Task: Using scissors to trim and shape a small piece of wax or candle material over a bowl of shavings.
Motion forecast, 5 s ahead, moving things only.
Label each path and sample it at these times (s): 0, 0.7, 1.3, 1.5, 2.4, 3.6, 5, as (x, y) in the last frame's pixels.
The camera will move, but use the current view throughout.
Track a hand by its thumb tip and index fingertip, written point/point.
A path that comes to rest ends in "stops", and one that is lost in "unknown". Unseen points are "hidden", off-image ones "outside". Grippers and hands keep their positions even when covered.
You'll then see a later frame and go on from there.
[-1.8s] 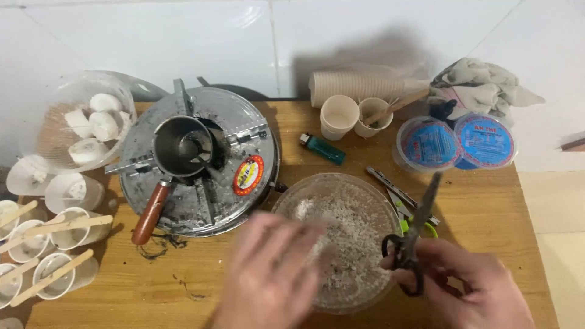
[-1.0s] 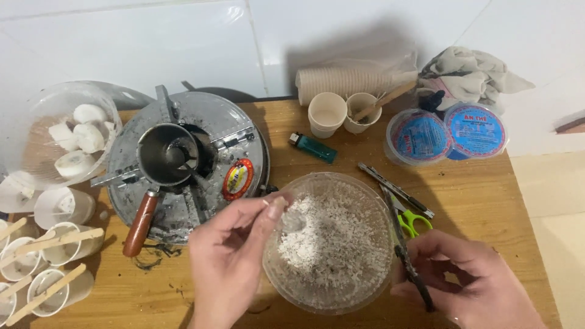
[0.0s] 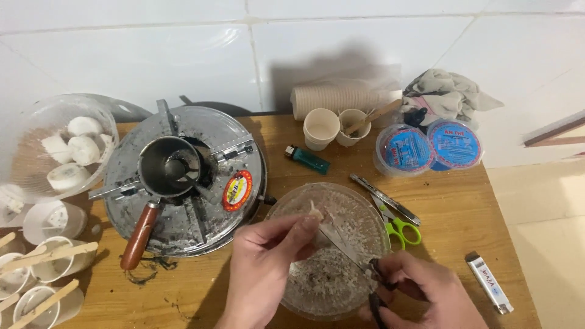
black-handled scissors: (362, 271) (367, 283) (368, 282) (366, 283) (371, 295) (363, 300) (354, 295)
small wax candle piece: (320, 230) (317, 231) (329, 238) (331, 249) (332, 256) (336, 267) (325, 253)
left hand: (314, 221)/(321, 217) (318, 231)/(323, 222) (331, 249)/(334, 243) (341, 264)/(330, 235) (338, 279)/(335, 256) (349, 282)/(342, 270) (326, 267)/(322, 246)
right hand: (374, 310)/(375, 279) (396, 326)/(389, 294) (370, 327)/(392, 309) outside/(390, 311) outside outside outside

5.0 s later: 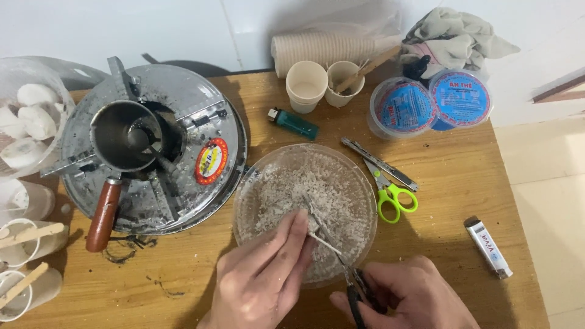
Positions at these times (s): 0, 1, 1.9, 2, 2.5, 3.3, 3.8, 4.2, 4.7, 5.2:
black-handled scissors: (346, 266) (347, 281) (338, 270) (340, 269) (359, 273) (361, 273) (356, 279) (356, 273) (359, 269) (364, 271)
small wax candle piece: (309, 227) (298, 230) (297, 221) (295, 219) (283, 218) (299, 209) (311, 227) (304, 224) (313, 226) (316, 234)
left hand: (310, 242)/(304, 219) (295, 252)/(284, 225) (297, 235)/(291, 217) (295, 235)/(289, 218) (274, 234)/(280, 224) (284, 217)/(299, 210) (306, 244)/(302, 214) (301, 248)/(292, 215) (312, 249)/(306, 216) (311, 252)/(300, 227)
right hand: (336, 301)/(386, 307) outside/(380, 319) (333, 304)/(376, 308) (335, 297)/(380, 308) (357, 317)/(400, 315) (359, 319)/(396, 318) (351, 326)/(397, 309) (349, 319)/(394, 307) (355, 314)/(391, 302) (362, 308)/(410, 295)

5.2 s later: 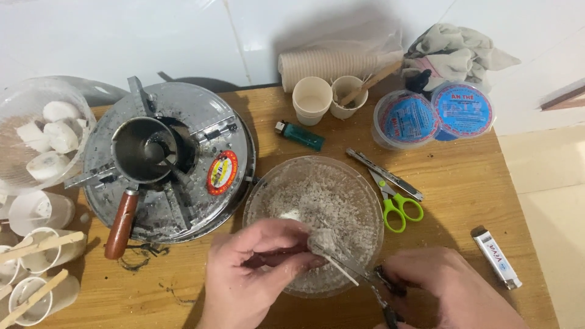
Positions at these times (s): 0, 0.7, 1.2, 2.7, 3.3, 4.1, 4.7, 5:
black-handled scissors: (368, 279) (368, 283) (362, 286) (354, 286) (357, 282) (346, 284) (353, 279) (358, 274)
small wax candle piece: (321, 242) (319, 241) (306, 227) (309, 242) (312, 234) (312, 252) (312, 235) (315, 234)
left hand: (316, 260)/(305, 235) (298, 254)/(310, 238) (294, 240)/(298, 228) (300, 253)/(297, 241) (294, 248)/(301, 237) (298, 266)/(303, 249) (299, 252)/(302, 236) (310, 260)/(308, 227)
right hand: (367, 316)/(415, 303) (361, 323)/(424, 310) (352, 316)/(402, 315) outside/(396, 323) (346, 307)/(397, 312) (336, 328)/(385, 322) (339, 307)/(392, 313) (345, 314)/(397, 306)

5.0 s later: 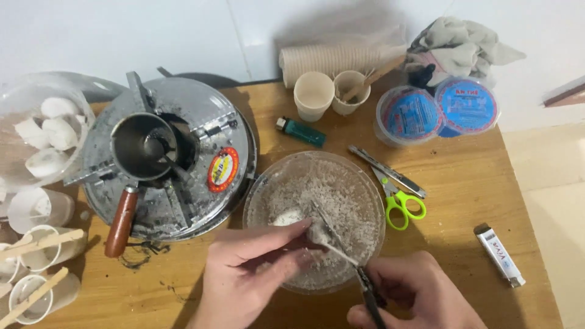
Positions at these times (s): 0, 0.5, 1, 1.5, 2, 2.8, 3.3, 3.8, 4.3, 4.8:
black-handled scissors: (360, 271) (350, 258) (368, 249) (377, 246) (378, 250) (367, 237) (364, 245) (356, 242) (346, 245) (338, 249)
small wax candle piece: (317, 232) (317, 221) (313, 215) (329, 226) (329, 231) (329, 219) (318, 216) (323, 219) (306, 211) (302, 211)
left hand: (313, 258)/(310, 225) (330, 237)/(316, 207) (324, 238)/(315, 199) (340, 251)/(332, 214) (335, 252)/(334, 219) (335, 241)/(332, 212) (322, 232)/(320, 202) (324, 236)/(323, 210) (308, 229)/(291, 245) (307, 230)/(298, 211)
right hand: (347, 312)/(400, 304) (343, 290)/(389, 288) (390, 255)/(415, 268) (395, 260)/(422, 243) (405, 255)/(427, 249) (366, 275)/(401, 244) (373, 279)/(412, 264) (353, 276)/(395, 262) (353, 278)/(386, 272) (342, 286)/(368, 272)

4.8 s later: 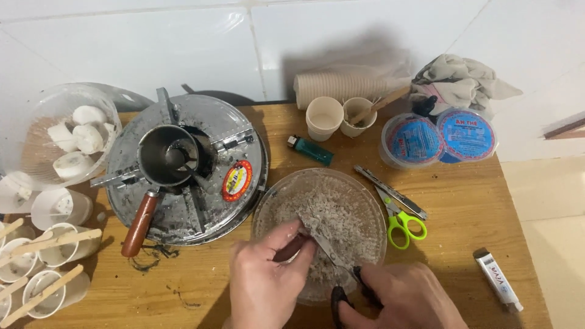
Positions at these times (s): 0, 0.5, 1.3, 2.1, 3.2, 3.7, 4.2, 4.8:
black-handled scissors: (340, 267) (336, 271) (354, 281) (361, 288) (461, 259) (457, 264) (473, 273) (423, 257)
small wax candle piece: (308, 228) (310, 224) (302, 230) (302, 237) (294, 227) (292, 227) (301, 239) (292, 223)
left hand: (312, 245)/(304, 227) (306, 235)/(303, 216) (304, 250)/(291, 220) (302, 251)/(297, 225) (286, 237)/(292, 219) (285, 235)/(281, 206) (288, 236)/(296, 223) (283, 235)/(280, 213)
right hand: (343, 303)/(368, 292) (338, 311)/(368, 309) (347, 324)/(390, 325) (365, 328)/outside (473, 281)/(499, 267) (478, 291)/(515, 278) (486, 294)/(490, 264) (445, 284)/(476, 267)

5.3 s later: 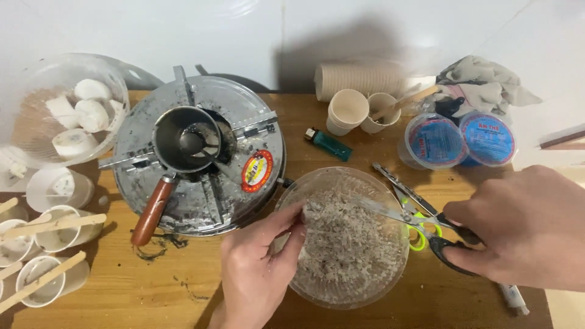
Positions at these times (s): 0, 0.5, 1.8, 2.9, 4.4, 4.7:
black-handled scissors: (417, 221) (400, 219) (391, 232) (414, 200) (383, 215) (376, 210)
right hand: (448, 248)/(492, 237) (422, 242)/(466, 233) (416, 254)/(466, 242) (425, 230)/(485, 223) (405, 238)/(456, 235) (396, 234)/(454, 231)

